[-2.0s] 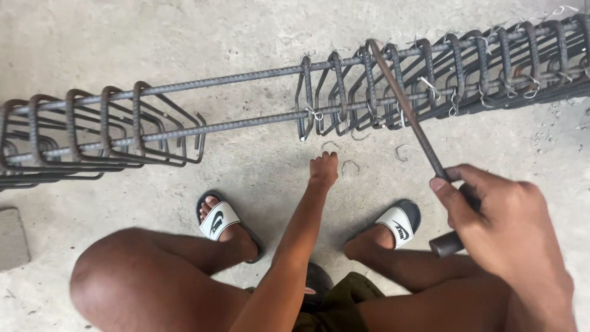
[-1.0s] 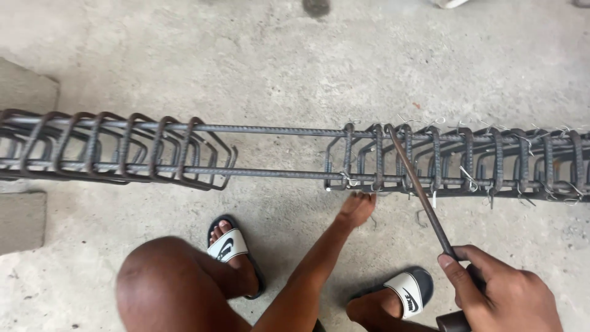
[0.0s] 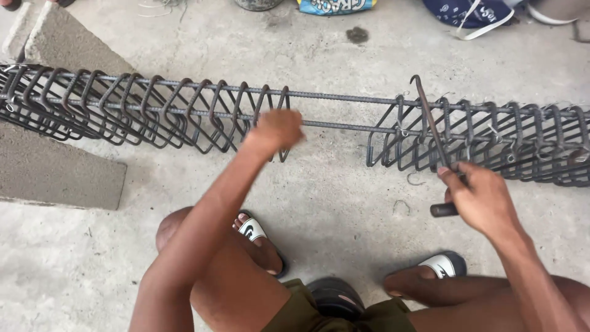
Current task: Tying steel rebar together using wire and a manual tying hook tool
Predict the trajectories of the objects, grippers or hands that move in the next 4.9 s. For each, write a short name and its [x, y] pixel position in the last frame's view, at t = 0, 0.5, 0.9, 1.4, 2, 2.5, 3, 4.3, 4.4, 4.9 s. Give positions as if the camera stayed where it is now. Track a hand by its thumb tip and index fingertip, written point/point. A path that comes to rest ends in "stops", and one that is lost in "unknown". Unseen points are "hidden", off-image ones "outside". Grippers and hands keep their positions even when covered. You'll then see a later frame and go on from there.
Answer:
steel rebar tying hook: [438, 143] [372, 188] [381, 194] [402, 200] [410, 198] [394, 165] [402, 156] [430, 139] [433, 138] [443, 129]
rectangular rebar stirrup: [284, 124] [299, 121] [311, 126] [373, 129] [381, 132] [379, 129] [376, 125] [384, 124] stops
left hand: [298, 135]/[287, 136] [303, 102]/[287, 101] [322, 102]/[307, 102] [378, 113]/[364, 119] [389, 115]/[373, 124] [387, 122]/[372, 125] [373, 124]/[357, 124] [362, 121]/[345, 119] stops
right hand: [445, 171]/[447, 172] [375, 215]/[369, 228] [381, 224]/[375, 234] [401, 229]/[392, 238] [405, 227]/[398, 233] [393, 195]/[391, 199] [401, 187]/[402, 188] [424, 164]/[415, 171] [430, 162]/[422, 170] [434, 158]/[423, 164]

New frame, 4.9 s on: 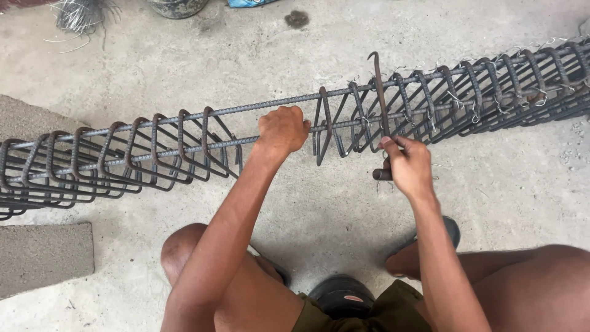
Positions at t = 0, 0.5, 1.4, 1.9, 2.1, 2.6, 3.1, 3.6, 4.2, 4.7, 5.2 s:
steel rebar tying hook: [383, 115] [374, 130] [365, 124] [327, 141] [330, 140] [333, 137] [334, 131] [358, 108] [422, 80] [405, 80] [405, 80]
short bent tie wire: hidden hidden hidden hidden hidden hidden hidden hidden hidden [310, 111] [342, 93]
left hand: [306, 125]/[292, 127] [304, 124]/[290, 126] [301, 120]/[287, 123] [300, 114]/[285, 115] [299, 115]/[284, 117] [299, 116]/[285, 117] [299, 118]/[285, 118] [288, 116]/[282, 116] [306, 98]/[321, 103] [309, 93]/[318, 89] [325, 90]/[335, 108]
right hand: [383, 145]/[375, 152] [374, 157]/[367, 163] [367, 154]/[359, 161] [337, 169]/[333, 176] [335, 168]/[330, 176] [338, 163]/[332, 172] [338, 158]/[332, 167] [362, 135]/[356, 145] [434, 115]/[438, 113] [392, 104]/[386, 87] [357, 99]/[350, 121]

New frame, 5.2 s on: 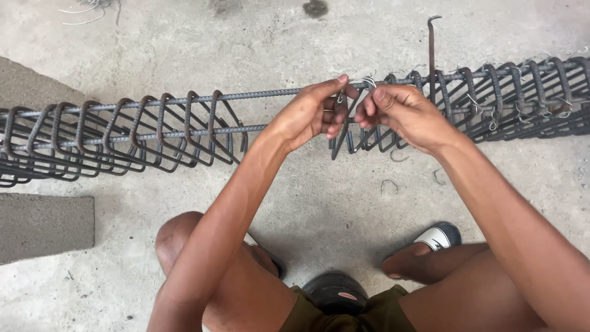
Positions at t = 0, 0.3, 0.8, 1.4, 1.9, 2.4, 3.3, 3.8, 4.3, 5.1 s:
short bent tie wire: [361, 83] [370, 82] [366, 111] [358, 122] [362, 145] [356, 149] [346, 156] [349, 145] [360, 150] [357, 125]
left hand: [344, 78]/[352, 98] [344, 80]/[348, 105] [351, 93]/[351, 119] [349, 107]/[342, 138] [357, 141]/[344, 164] [349, 141]/[342, 168] [337, 153]/[324, 167] [334, 139]/[336, 155] [356, 140]/[336, 167] [361, 120]/[343, 142]
right hand: [377, 89]/[367, 112] [390, 83]/[382, 117] [376, 102]/[372, 138] [365, 129]/[363, 150] [388, 153]/[375, 156] [390, 148]/[368, 145] [372, 152]/[361, 147] [375, 145]/[366, 145] [388, 151]/[370, 153] [364, 133]/[365, 131]

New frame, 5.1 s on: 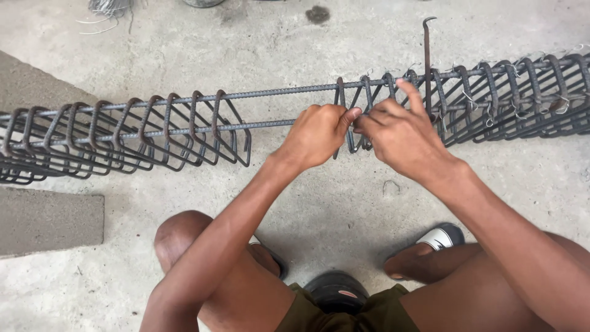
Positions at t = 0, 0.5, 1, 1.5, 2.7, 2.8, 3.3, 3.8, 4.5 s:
short bent tie wire: [356, 120] [357, 132] hidden hidden [349, 105] [349, 103] [347, 106] [353, 97] hidden
left hand: [359, 114]/[342, 136] [342, 124]/[334, 148] [317, 75]/[304, 74] [322, 87]/[316, 95] [335, 100]/[337, 97] [335, 101]/[336, 99] [339, 110]/[333, 93] [358, 111]/[337, 89] [343, 88]/[336, 90]
right hand: [363, 128]/[365, 127] [374, 141]/[373, 139] [394, 94]/[395, 94] [364, 108]/[366, 108] [363, 116]/[362, 114] [362, 116]/[362, 115] [360, 114]/[357, 116] [364, 87]/[360, 88] [410, 117]/[435, 108]

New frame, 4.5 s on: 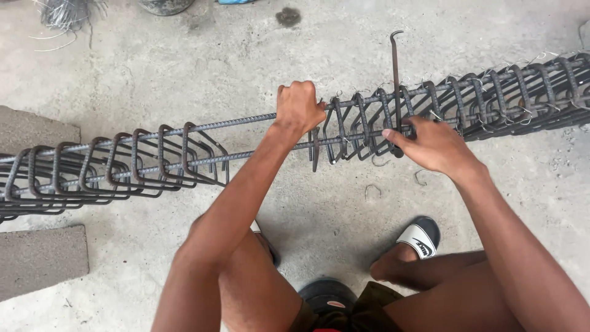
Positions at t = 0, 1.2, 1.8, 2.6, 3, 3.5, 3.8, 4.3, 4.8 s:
steel rebar tying hook: [396, 92] [399, 162] [318, 187] [310, 179] [310, 177] [323, 174] [326, 174] [324, 181] [318, 183]
left hand: [317, 105]/[310, 108] [310, 84]/[312, 80] [319, 88]/[310, 84] [322, 89]/[309, 81] [324, 89]/[310, 82] [324, 93]/[310, 92] [326, 92]/[312, 95] [332, 98]/[320, 92] [326, 89]/[318, 95]
right hand: [386, 138]/[410, 124] [427, 195]/[412, 184] [339, 208]/[326, 187] [328, 201]/[316, 182] [325, 206]/[315, 188] [345, 211]/[341, 200] [351, 209]/[352, 205] [341, 207]/[339, 213] [326, 204]/[331, 189]

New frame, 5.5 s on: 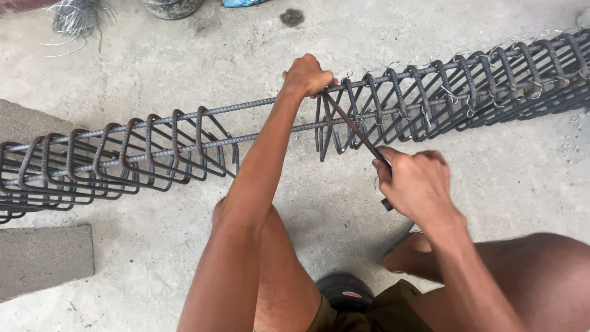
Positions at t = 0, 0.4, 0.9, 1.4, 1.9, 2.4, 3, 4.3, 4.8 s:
steel rebar tying hook: [365, 141] [373, 143] [377, 139] [355, 153] [371, 143] [400, 124] [408, 123] [390, 132] [383, 132]
left hand: [336, 80]/[326, 86] [333, 79]/[324, 87] [326, 82]/[318, 89] [316, 90]/[312, 92] [322, 84]/[313, 94] [339, 74]/[318, 88] [333, 87]/[323, 92] [324, 80]/[320, 85] [334, 85]/[321, 88]
right hand: [385, 163]/[383, 163] [394, 162]/[389, 157] [403, 155]/[391, 154] [378, 177]/[360, 168] [395, 155]/[381, 156] [433, 130]/[429, 129] [442, 135]/[436, 137] [417, 146]/[412, 140] [410, 145]/[402, 143]

